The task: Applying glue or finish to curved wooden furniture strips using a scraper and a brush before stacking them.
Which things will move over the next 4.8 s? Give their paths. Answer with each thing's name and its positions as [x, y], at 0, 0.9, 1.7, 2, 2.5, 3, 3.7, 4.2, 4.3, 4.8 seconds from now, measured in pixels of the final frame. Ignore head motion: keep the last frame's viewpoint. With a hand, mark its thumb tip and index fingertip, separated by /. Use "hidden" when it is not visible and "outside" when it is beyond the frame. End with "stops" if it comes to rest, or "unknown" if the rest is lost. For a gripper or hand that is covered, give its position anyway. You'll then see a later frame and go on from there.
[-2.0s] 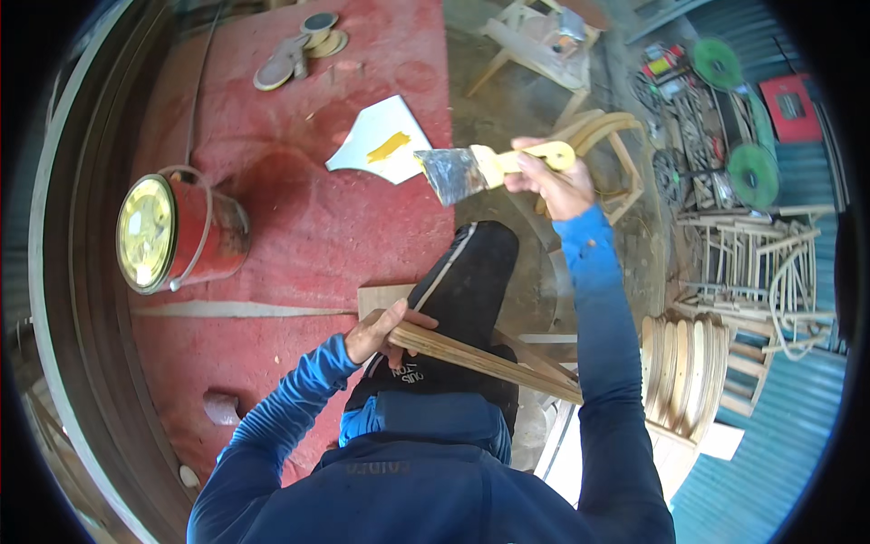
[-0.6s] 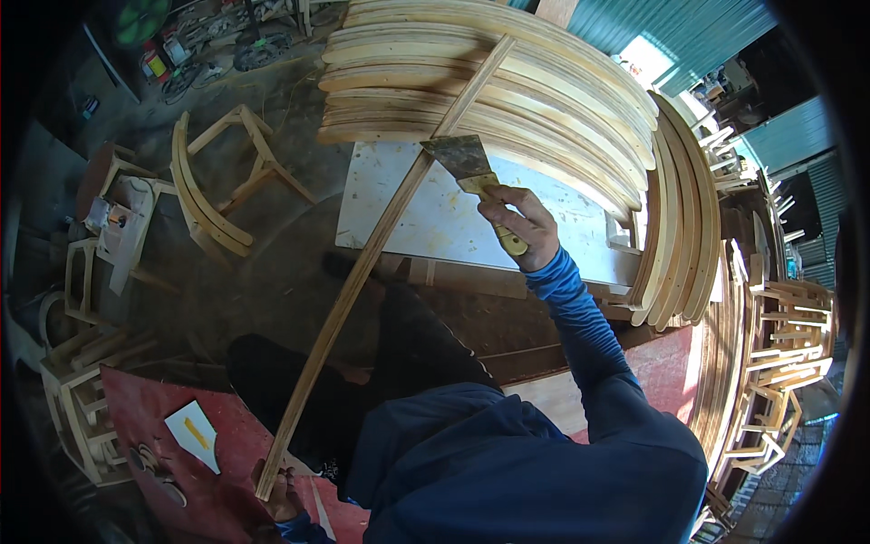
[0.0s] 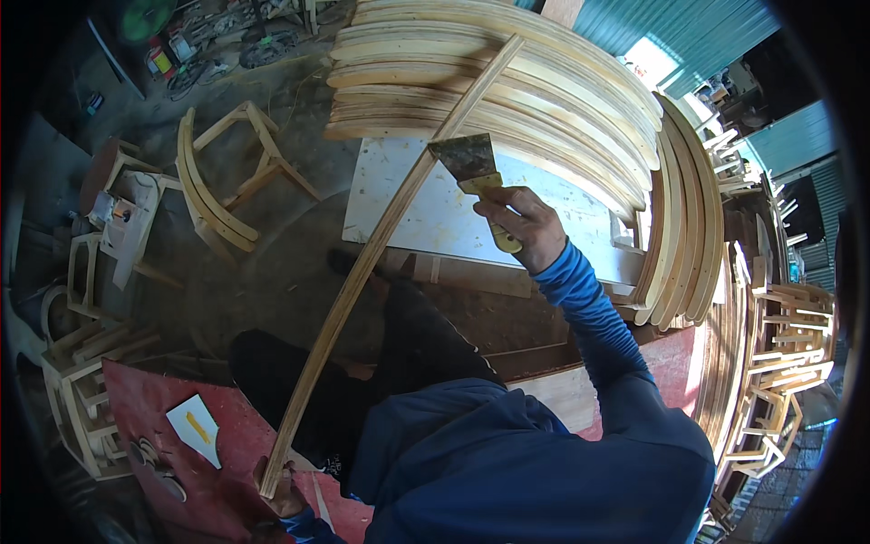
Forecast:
long curved laminated wooden strip: [382, 235] [386, 228] [372, 221] [370, 222] [362, 224] [352, 230] [362, 235] stops
metal scraper with yellow handle: [480, 182] [487, 200] [483, 156] [498, 174] [495, 153] [536, 100] [512, 153] [490, 170] [477, 189] [476, 183]
left hand: [282, 470]/[262, 456] [287, 467]/[264, 455] [279, 472]/[256, 463] [277, 472]/[251, 464] [271, 480]/[249, 469] [266, 506]/[244, 475] [273, 479]/[246, 470] stops
right hand: [499, 227]/[482, 208] [492, 217]/[487, 199] [489, 196]/[480, 174] [503, 214]/[494, 190] [499, 191]/[486, 171] [565, 80]/[560, 85] [551, 145]/[542, 137] [494, 207]/[484, 189] [487, 234]/[469, 216] [484, 222]/[467, 206]

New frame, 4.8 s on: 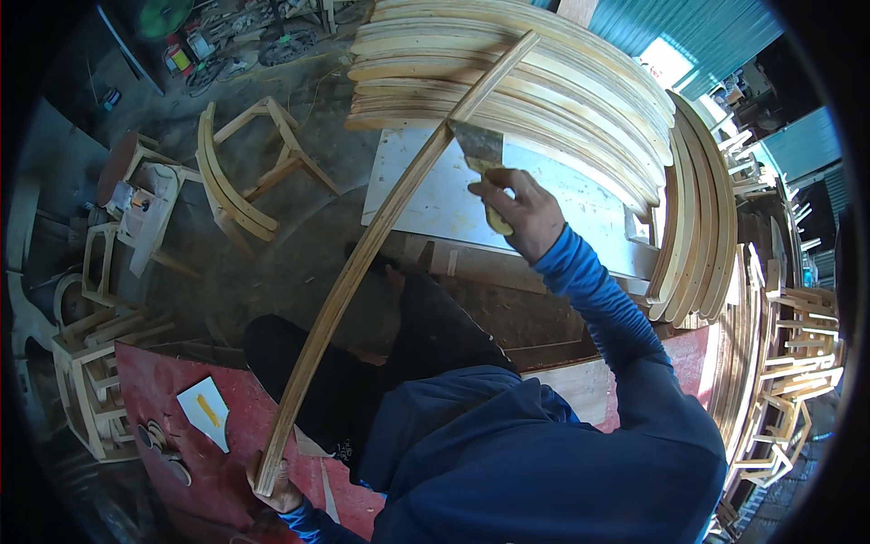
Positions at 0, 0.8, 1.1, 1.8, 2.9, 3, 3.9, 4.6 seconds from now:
long curved laminated wooden strip: [381, 226] [375, 230] [372, 233] [371, 236] [366, 238] [366, 235] [381, 208] [377, 207]
metal scraper with yellow handle: [485, 167] [499, 173] [488, 201] [477, 197] [407, 274] [399, 291] [585, 59] [536, 117]
left hand: [281, 463]/[253, 453] [282, 465]/[256, 456] [275, 463]/[251, 451] [276, 464]/[251, 456] [278, 465]/[251, 457] [278, 464]/[252, 456] [257, 473]/[247, 457] [251, 488]/[241, 470]
right hand: [493, 205]/[477, 189] [516, 191]/[509, 174] [506, 242]/[494, 228] [495, 254]/[476, 228] [438, 298]/[410, 282] [426, 330]/[396, 313] [593, 67]/[594, 57] [538, 146]/[530, 126]

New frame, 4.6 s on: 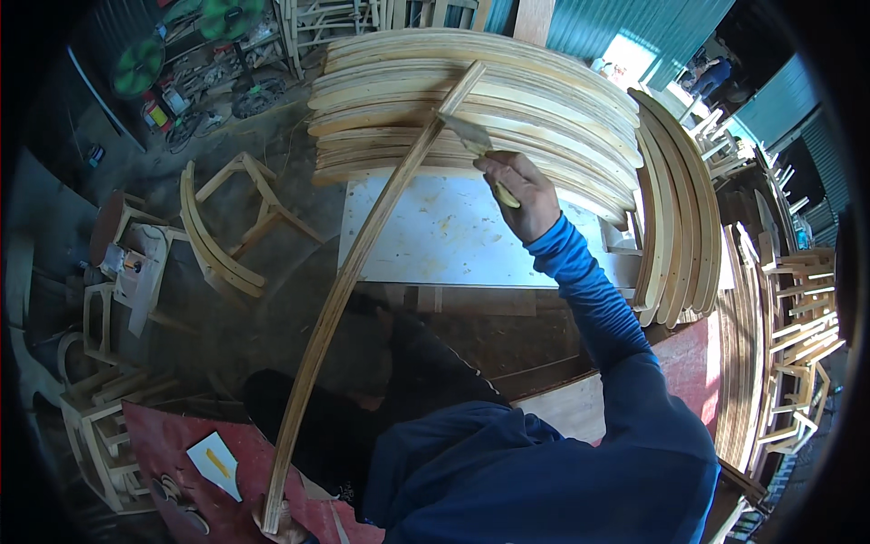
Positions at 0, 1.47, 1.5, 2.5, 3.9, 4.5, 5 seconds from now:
long curved laminated wooden strip: [356, 256] [377, 217] [378, 219] [437, 219] [398, 300] [290, 316] [290, 337]
metal scraper with yellow handle: [485, 155] [471, 174] [477, 175] [515, 220] [483, 272] [510, 234] [507, 219]
left hand: [264, 531]/[254, 515] [270, 473]/[267, 449] [270, 474]/[267, 451] [270, 434]/[287, 414] [315, 429]/[290, 414] [300, 416]/[266, 402] [300, 404]/[262, 391]
right hand: [492, 183]/[480, 165] [476, 182]/[466, 161] [473, 186]/[467, 168] [512, 229]/[505, 220] [459, 204]/[470, 218] [514, 170]/[495, 168] [556, 156]/[516, 185]

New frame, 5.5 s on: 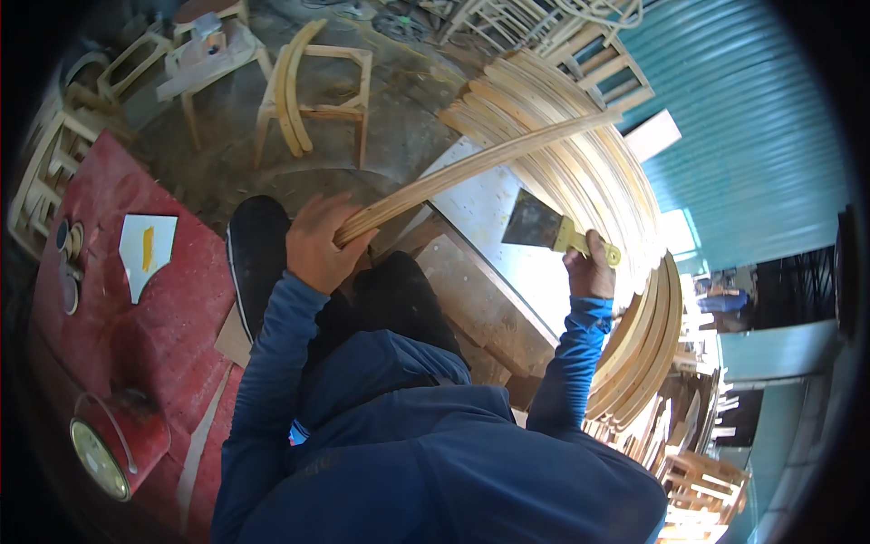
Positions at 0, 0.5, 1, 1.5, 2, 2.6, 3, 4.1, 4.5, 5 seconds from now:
long curved laminated wooden strip: [496, 155] [509, 170] [517, 168] [499, 184] [487, 185] [503, 154] [493, 160] [510, 159] [509, 162] [511, 167]
metal scraper with yellow handle: [565, 235] [545, 256] [539, 250] [569, 231] [172, 238] [156, 259] [149, 224] [594, 234] [561, 214] [547, 210]
left hand: [367, 230]/[357, 206] [367, 246]/[363, 227] [366, 254]/[364, 239] [375, 253]/[374, 234] [399, 232]/[401, 217] [399, 215]/[397, 200] [384, 224]/[386, 214] [365, 258]/[355, 241] [364, 251]/[358, 239] [366, 249]/[360, 239]
right hand: [599, 235]/[589, 233] [572, 256]/[567, 254] [561, 251]/[559, 248] [592, 244]/[590, 235] [196, 234]/[171, 239] [169, 254]/[156, 261] [157, 214]/[148, 211] [594, 248]/[601, 236] [560, 243]/[569, 242] [547, 238]/[555, 236]

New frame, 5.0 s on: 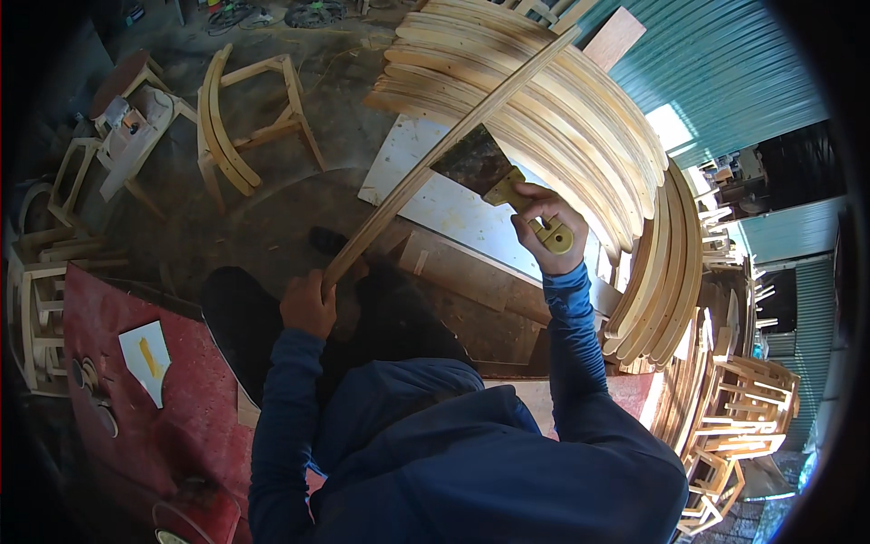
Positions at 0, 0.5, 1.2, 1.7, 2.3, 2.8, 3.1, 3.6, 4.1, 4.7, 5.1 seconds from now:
metal scraper with yellow handle: [504, 188] [519, 174] [539, 168] [552, 124] [540, 172] [501, 203] [483, 195] [496, 185] [512, 187] [513, 224] [488, 212]
right hand: [514, 222]/[522, 217] [530, 205]/[537, 200] [565, 171]/[570, 159] [577, 115]/[576, 107] [558, 195]/[558, 179] [508, 232]/[509, 217] [495, 245]/[478, 222] [502, 232]/[489, 210] [514, 232]/[506, 207] [519, 271]/[509, 250] [501, 264]/[482, 241]

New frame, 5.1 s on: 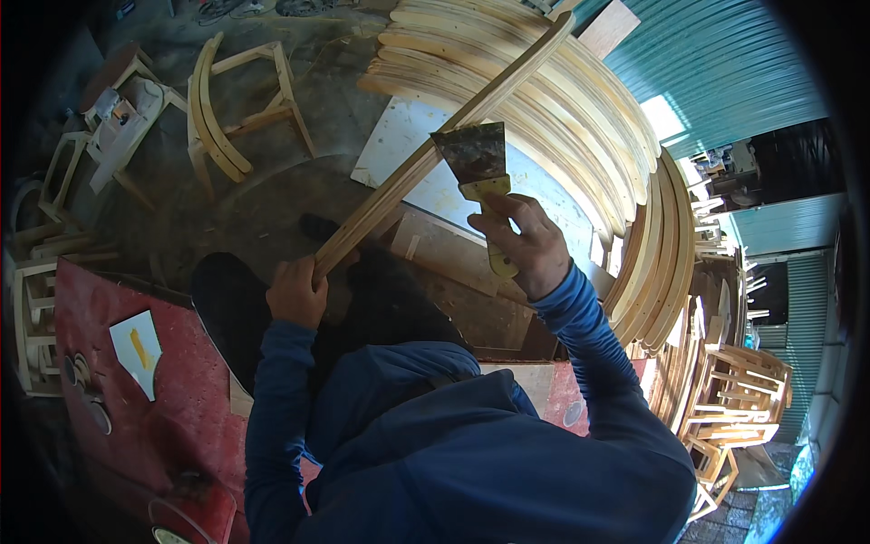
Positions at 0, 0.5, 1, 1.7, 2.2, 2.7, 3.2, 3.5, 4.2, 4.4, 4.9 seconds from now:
long curved laminated wooden strip: [453, 131] [452, 128] [449, 128] [451, 142] [433, 143] [422, 147] [429, 148] [413, 155] [401, 153] [405, 152] [444, 127]
metal scraper with yellow handle: [485, 189] [517, 143] [491, 189] [522, 157] [493, 184] [445, 281] [510, 238] [507, 234] [510, 229] [516, 233] [509, 231]
left hand: [319, 276]/[313, 262] [321, 277]/[315, 263] [323, 277]/[316, 263] [320, 278]/[314, 263] [316, 276]/[308, 257] [326, 270]/[318, 253] [322, 272]/[310, 250] [321, 266]/[304, 247] [317, 265]/[291, 249] [319, 264]/[293, 249] [326, 267]/[312, 254]
right hand: [498, 242]/[480, 217] [518, 185]/[511, 166] [497, 244]/[485, 218] [527, 194]/[516, 176] [503, 232]/[492, 210] [460, 313]/[444, 294] [519, 256]/[519, 245] [529, 269]/[534, 251] [542, 255]/[546, 244] [553, 261]/[555, 250] [537, 264]/[545, 255]

